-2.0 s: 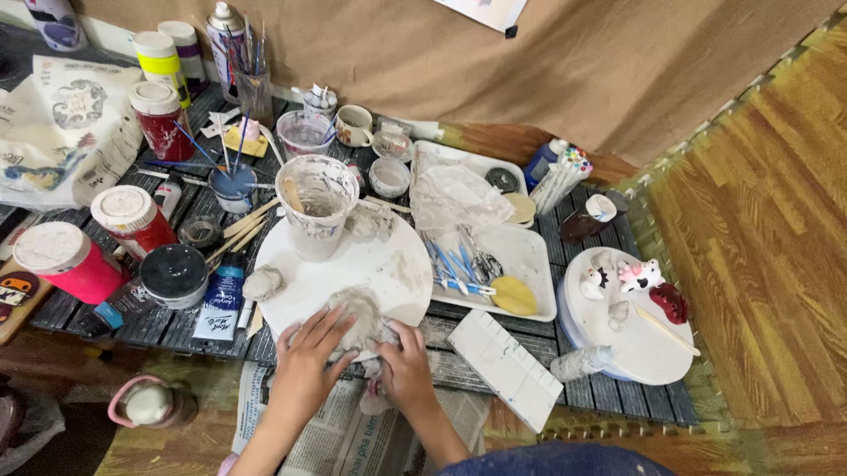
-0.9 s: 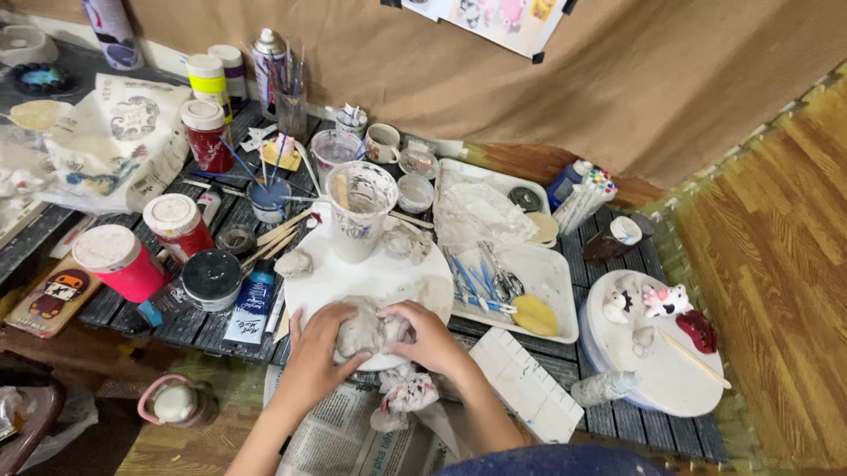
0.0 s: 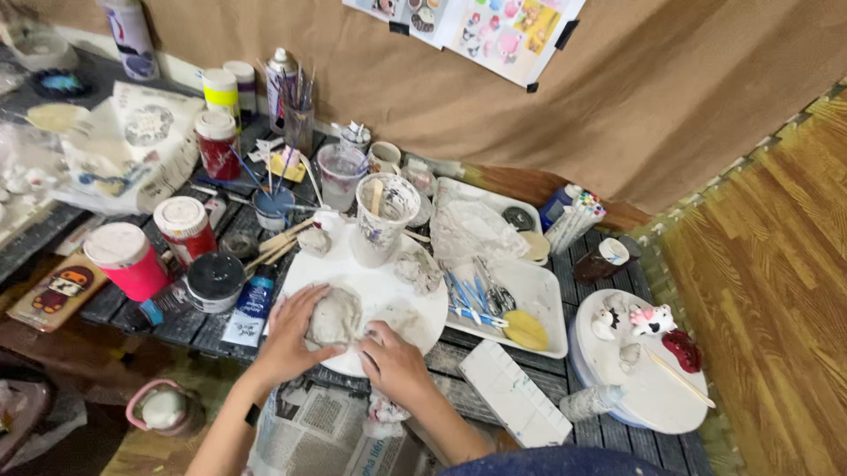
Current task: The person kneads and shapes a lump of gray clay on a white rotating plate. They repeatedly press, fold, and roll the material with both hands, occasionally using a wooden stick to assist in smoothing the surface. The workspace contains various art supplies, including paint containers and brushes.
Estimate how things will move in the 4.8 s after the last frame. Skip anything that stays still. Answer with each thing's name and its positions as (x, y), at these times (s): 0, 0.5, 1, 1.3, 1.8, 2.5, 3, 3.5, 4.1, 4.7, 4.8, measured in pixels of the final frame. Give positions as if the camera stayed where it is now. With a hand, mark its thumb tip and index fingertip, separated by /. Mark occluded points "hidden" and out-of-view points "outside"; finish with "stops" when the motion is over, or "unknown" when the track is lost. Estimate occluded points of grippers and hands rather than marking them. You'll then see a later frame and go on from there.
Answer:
large gray clay lump: (335, 317) (340, 316) (343, 319) (341, 329) (344, 326) (346, 327) (349, 331) (409, 322) (416, 318) stops
left hand: (341, 353)/(327, 289) (349, 353)/(331, 289) (354, 354)/(334, 291) (358, 357)/(329, 302) (360, 354)/(329, 300) (363, 353)/(332, 299) (364, 363)/(328, 297) (394, 414)/(392, 352) (401, 421)/(405, 355) stops
right hand: (361, 356)/(358, 345) (367, 362)/(364, 348) (375, 353)/(366, 331) (378, 354)/(367, 320) (383, 345)/(374, 316) (384, 344)/(364, 310) (399, 341)/(382, 331) (432, 359)/(429, 336) (417, 375)/(416, 342) stops

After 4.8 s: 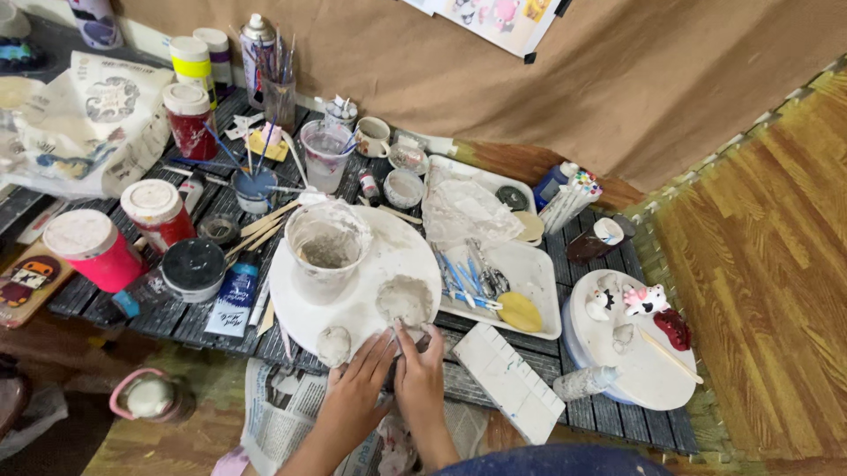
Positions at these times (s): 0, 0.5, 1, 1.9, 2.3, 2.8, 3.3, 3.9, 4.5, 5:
large gray clay lump: (404, 303) (402, 309) (401, 305) (388, 323) (381, 320) (379, 326) (378, 325) (384, 323) (385, 321) (382, 316)
left hand: (388, 404)/(390, 346) (387, 412)/(388, 351) (383, 408)/(384, 351) (368, 385)/(361, 343) (378, 393)/(365, 362) (365, 367)/(342, 320) (371, 376)/(337, 329) (351, 376)/(335, 339) (343, 371)/(335, 337) (351, 378)/(342, 342)
right hand: (404, 360)/(398, 325) (409, 358)/(405, 326) (400, 350)/(389, 331) (411, 352)/(405, 327) (383, 360)/(382, 336) (391, 363)/(396, 334) (383, 366)/(391, 342) (366, 354)/(396, 309) (366, 339)/(381, 300) (374, 333)/(387, 299)

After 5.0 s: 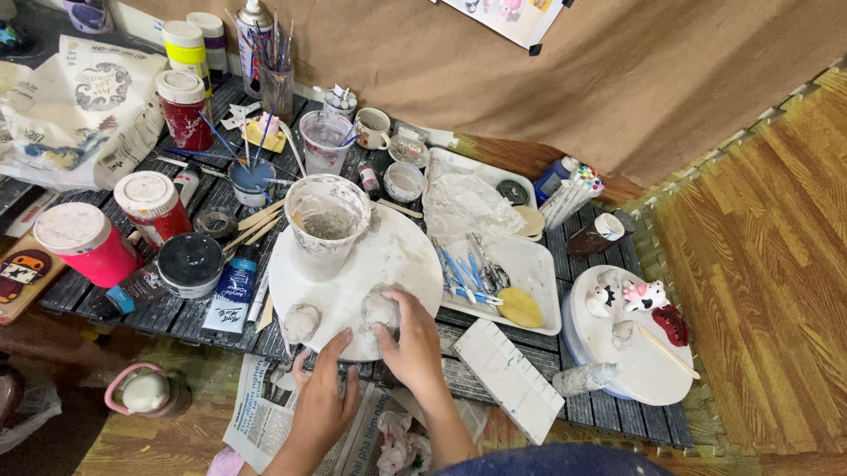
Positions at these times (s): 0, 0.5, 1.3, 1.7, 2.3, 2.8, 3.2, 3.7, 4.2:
left hand: (353, 373)/(345, 337) (353, 377)/(349, 339) (350, 376)/(347, 340) (349, 375)/(345, 338) (350, 375)/(350, 339) (354, 373)/(360, 338) (367, 385)/(368, 338) (370, 386)/(368, 348) (370, 388)/(367, 349)
right hand: (377, 328)/(390, 293) (367, 323)/(392, 289) (370, 334)/(394, 297) (382, 341)/(398, 301) (382, 338)/(398, 301) (386, 342)/(399, 301) (383, 359)/(392, 313) (388, 352)/(399, 302) (383, 350)/(387, 278)

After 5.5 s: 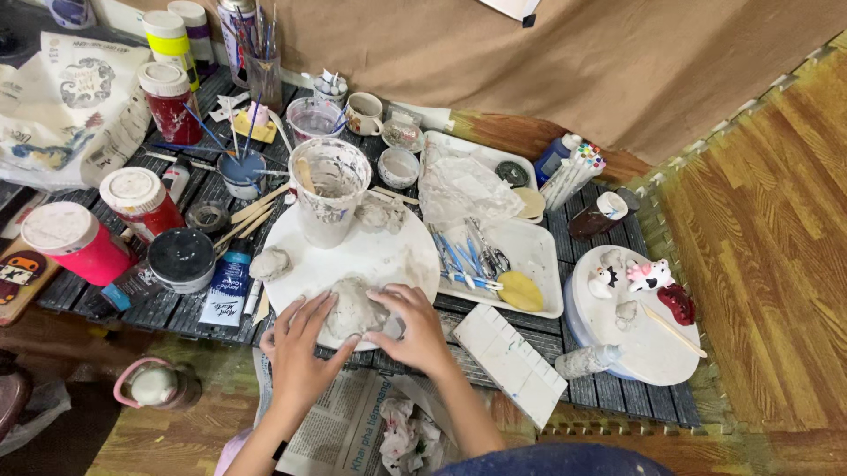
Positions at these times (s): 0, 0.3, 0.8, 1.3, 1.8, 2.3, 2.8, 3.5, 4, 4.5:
large gray clay lump: (352, 308) (356, 307) (350, 310) (340, 308) stops
left hand: (355, 341)/(332, 298) (357, 341)/(334, 297) (362, 344)/(316, 283) (348, 343)/(314, 275) (344, 341)/(311, 276) (348, 343)/(314, 278) (340, 348)/(313, 277) (350, 345)/(319, 288) stops
right hand: (368, 339)/(370, 294) (368, 333)/(372, 290) (381, 335)/(372, 291) (360, 334)/(360, 293) (353, 325)/(352, 292) (367, 328)/(361, 287) (371, 309)/(366, 284) (371, 308)/(373, 280) (381, 299)/(361, 273) (373, 297)/(361, 285)

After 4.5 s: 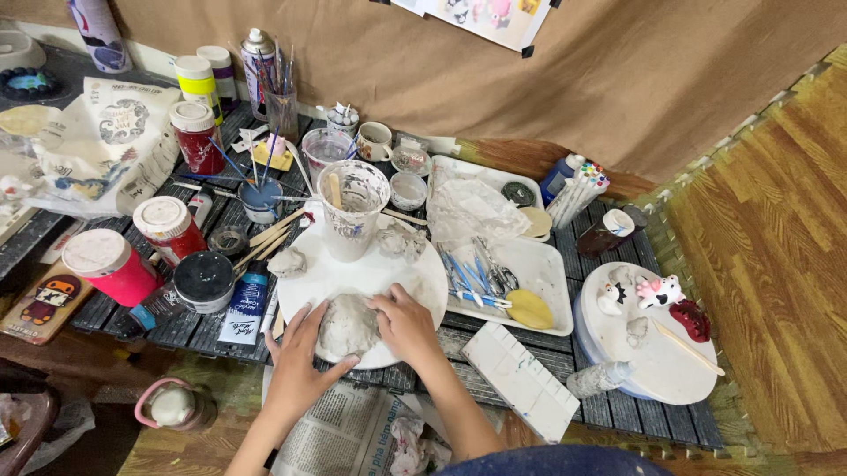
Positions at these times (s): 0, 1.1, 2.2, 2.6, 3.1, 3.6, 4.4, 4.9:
large gray clay lump: (348, 327) (408, 293) (412, 289) (414, 285) (413, 289) (408, 290) stops
left hand: (358, 362)/(324, 305) (308, 349)/(290, 324) (322, 355)/(298, 326) (325, 360)/(302, 330) (325, 365)/(305, 336) (321, 363)/(303, 336) (319, 364)/(299, 326) (315, 359)/(295, 322)
right hand: (380, 316)/(368, 304) (396, 320)/(397, 299) (382, 331)/(392, 308) (384, 324)/(397, 295) (386, 323)/(404, 287) (384, 324)/(390, 309) (405, 339)/(408, 324) (412, 337)/(404, 316)

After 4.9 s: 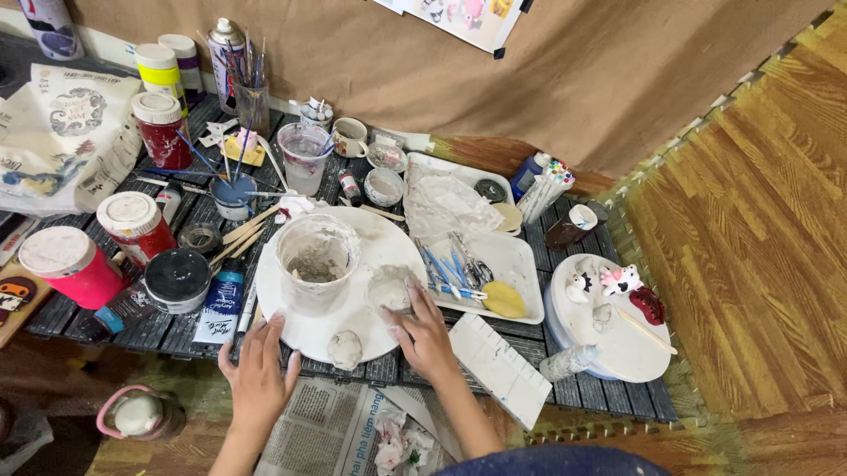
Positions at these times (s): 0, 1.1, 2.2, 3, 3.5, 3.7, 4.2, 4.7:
left hand: (297, 356)/(277, 319) (293, 347)/(271, 307) stops
right hand: (394, 329)/(386, 309) (406, 331)/(410, 304) (389, 326)/(369, 287) (390, 322)/(367, 285) (385, 313)/(367, 285) (381, 323)/(369, 281) (383, 309)/(366, 279) (385, 299)/(395, 260)

